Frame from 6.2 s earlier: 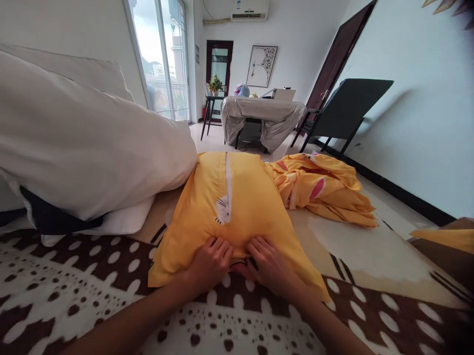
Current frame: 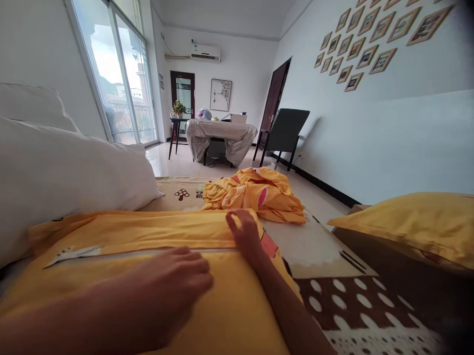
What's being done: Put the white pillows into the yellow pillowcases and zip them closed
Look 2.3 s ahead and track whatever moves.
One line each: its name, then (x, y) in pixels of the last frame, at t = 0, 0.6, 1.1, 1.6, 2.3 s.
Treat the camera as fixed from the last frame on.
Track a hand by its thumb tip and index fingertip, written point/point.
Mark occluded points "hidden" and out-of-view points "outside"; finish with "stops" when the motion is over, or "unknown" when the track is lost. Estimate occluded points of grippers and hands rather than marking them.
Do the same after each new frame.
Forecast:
pillow in yellow cartoon pillowcase: (152, 276) (177, 249) (169, 261) (158, 268) (155, 274)
left hand: (189, 286)/(192, 290) (265, 292)/(258, 287) (259, 279)/(260, 241) (252, 258)/(261, 233) (251, 258)/(253, 241)
right hand: (229, 213)/(227, 213) (246, 241)/(232, 230) (263, 238)/(253, 224) (251, 234)/(242, 221) (250, 216)/(246, 215)

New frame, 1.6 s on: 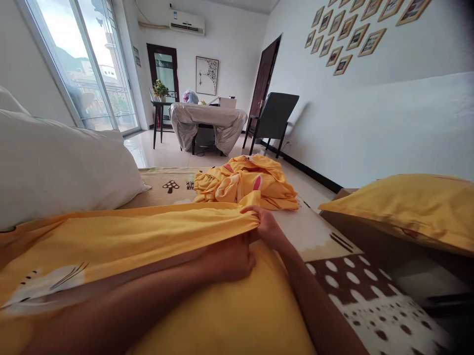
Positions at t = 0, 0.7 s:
left hand: (253, 253)/(260, 226) (251, 253)/(252, 234)
right hand: (249, 227)/(239, 214) (247, 208)/(243, 208)

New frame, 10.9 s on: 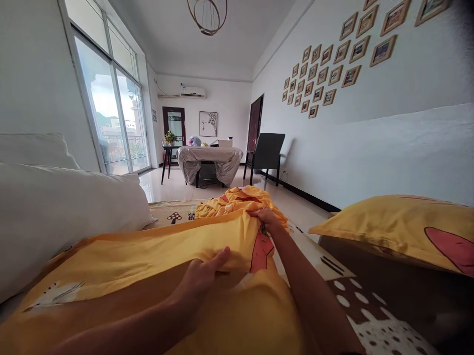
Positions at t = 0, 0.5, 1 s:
pillow in yellow cartoon pillowcase: (159, 284) (146, 309) (151, 304)
left hand: (232, 245)/(235, 263) (205, 294)/(203, 294) (172, 284)/(162, 306)

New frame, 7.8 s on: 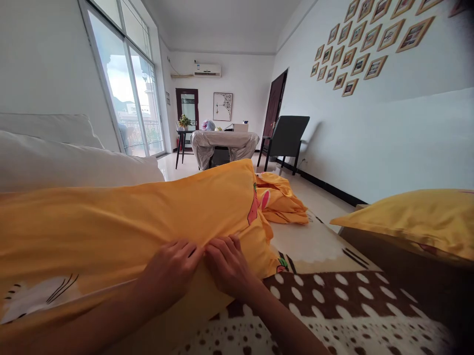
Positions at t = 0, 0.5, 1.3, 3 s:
left hand: (188, 258)/(193, 266) (188, 274)/(193, 285) (201, 243)/(206, 249) (228, 299)/(225, 304)
right hand: (213, 256)/(205, 252) (237, 241)/(233, 239) (265, 228)/(260, 234) (258, 286)/(256, 295)

